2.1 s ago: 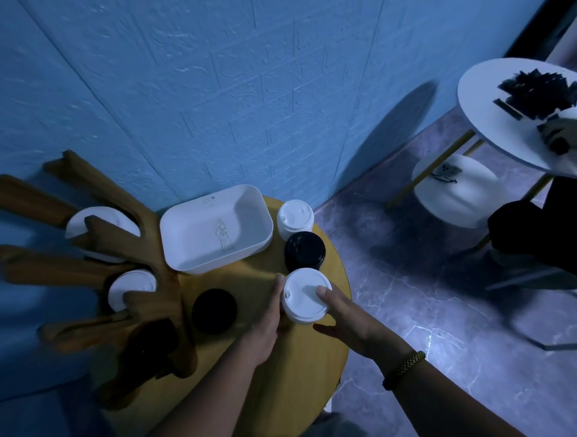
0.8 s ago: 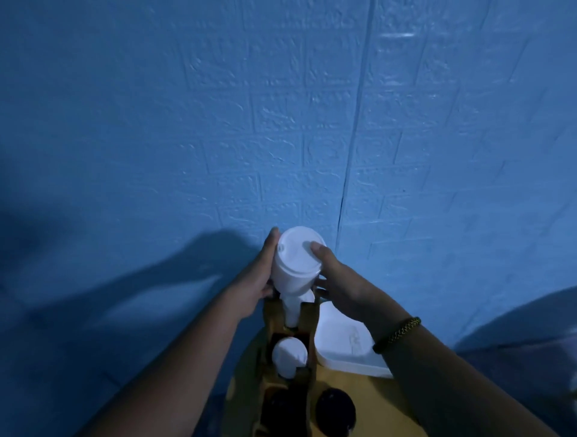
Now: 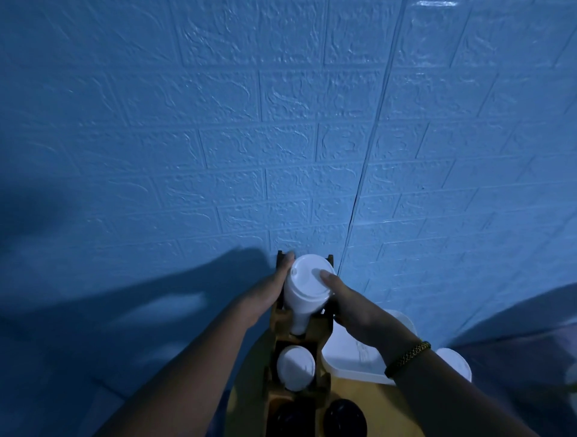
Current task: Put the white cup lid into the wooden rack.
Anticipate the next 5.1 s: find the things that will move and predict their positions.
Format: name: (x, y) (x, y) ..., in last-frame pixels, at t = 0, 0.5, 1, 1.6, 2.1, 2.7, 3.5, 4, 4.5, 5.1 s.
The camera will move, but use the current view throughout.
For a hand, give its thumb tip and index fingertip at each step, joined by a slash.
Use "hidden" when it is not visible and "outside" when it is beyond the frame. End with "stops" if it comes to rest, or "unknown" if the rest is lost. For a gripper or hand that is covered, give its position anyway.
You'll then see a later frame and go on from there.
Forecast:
stack of black cup lids: (492, 425) (492, 425) (492, 425) (492, 425) (492, 425) (492, 425) (472, 418) outside outside outside
stack of black cup lids: (344, 419) (344, 419) (344, 419) (344, 419) (344, 419) (344, 419) (344, 419) (344, 419) (335, 417) outside
left hand: (291, 250)/(307, 271) (286, 252)/(306, 272) (287, 249)/(308, 268) (289, 256)/(308, 277) (295, 303)/(280, 296) (423, 411)/(397, 354) (466, 388)/(425, 383) (437, 431)/(420, 420) outside/(375, 402) outside/(364, 416)
right hand: (317, 272)/(303, 284) (313, 270)/(300, 292) (319, 262)/(306, 289) (330, 269)/(311, 291) (354, 306)/(341, 303) (409, 408)/(419, 351) (484, 414)/(481, 418) (449, 433)/(445, 428) (422, 429)/(419, 426) outside/(424, 436)

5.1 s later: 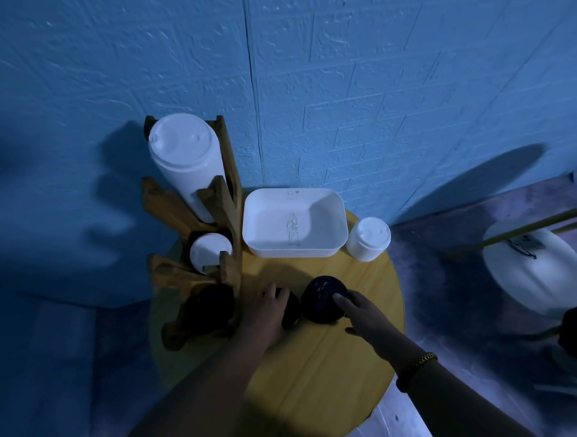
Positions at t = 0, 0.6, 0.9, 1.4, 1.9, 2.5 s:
stack of black cup lids: (325, 299) (337, 313) (337, 313) (335, 302) (332, 302) (329, 304)
stack of black cup lids: (285, 308) (318, 277) (335, 281) (332, 290) (329, 294) (326, 298)
left hand: (289, 327)/(286, 285) (333, 304)/(313, 243) (344, 312)/(323, 243) (336, 316)/(319, 262) (331, 324)/(320, 259) (326, 323)/(317, 262)
right hand: (336, 294)/(335, 292) (359, 275)/(353, 269) (362, 275)/(346, 278) (358, 283)/(348, 306) (331, 325)/(346, 266) (318, 321)/(338, 269)

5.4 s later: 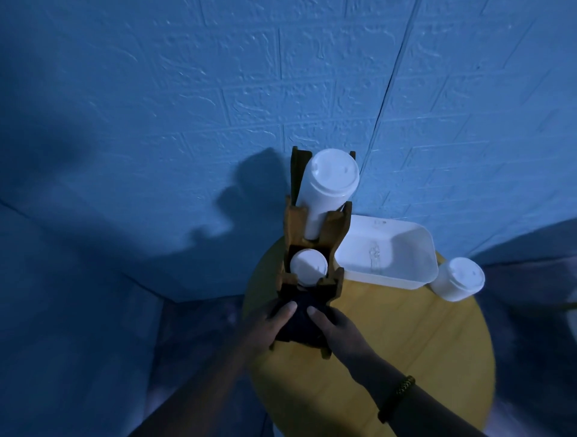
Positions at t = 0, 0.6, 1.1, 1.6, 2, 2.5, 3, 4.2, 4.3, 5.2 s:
stack of small white cup lids: (458, 278) (458, 278) (458, 278) (458, 278) (458, 278) (462, 279) (452, 331) (371, 252) (350, 245) (314, 254)
left hand: (294, 300)/(289, 301) (288, 296)/(295, 299) (291, 314)/(277, 296) (387, 340)/(379, 299) (457, 315)/(448, 278) (464, 297)/(456, 259) (455, 352)/(437, 305) (370, 251)/(362, 240) (344, 241)/(340, 234) (306, 242)/(309, 243)
right hand: (308, 304)/(310, 306) (307, 307)/(312, 306) (316, 322)/(320, 315) (377, 337)/(395, 301) (469, 330)/(494, 307) (460, 303)/(472, 275) (451, 351)/(459, 322) (399, 248)/(382, 251) (374, 240)/(364, 244) (333, 248)/(328, 260)

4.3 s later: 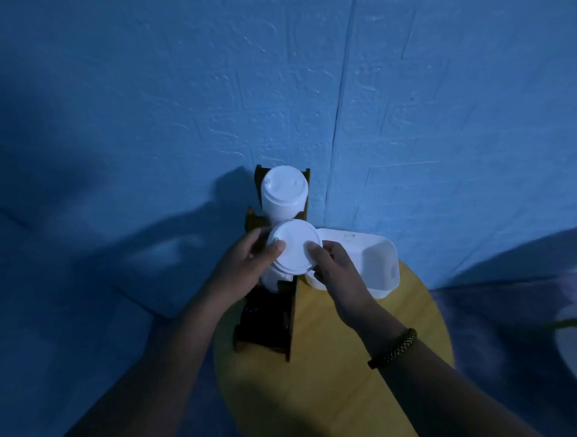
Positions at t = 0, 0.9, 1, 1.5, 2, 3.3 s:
stack of small white cup lids: (294, 247) (273, 259) (274, 261) (278, 266) stops
left hand: (284, 242)/(284, 236) (262, 246)/(270, 249) (263, 248)/(269, 252) (270, 257)/(266, 266) (267, 256)/(267, 266) (266, 253)/(265, 261)
right hand: (309, 241)/(309, 247) (289, 253)/(287, 265) (289, 253)/(286, 264) (287, 257)/(292, 267) (286, 258)/(287, 266) (291, 254)/(288, 264)

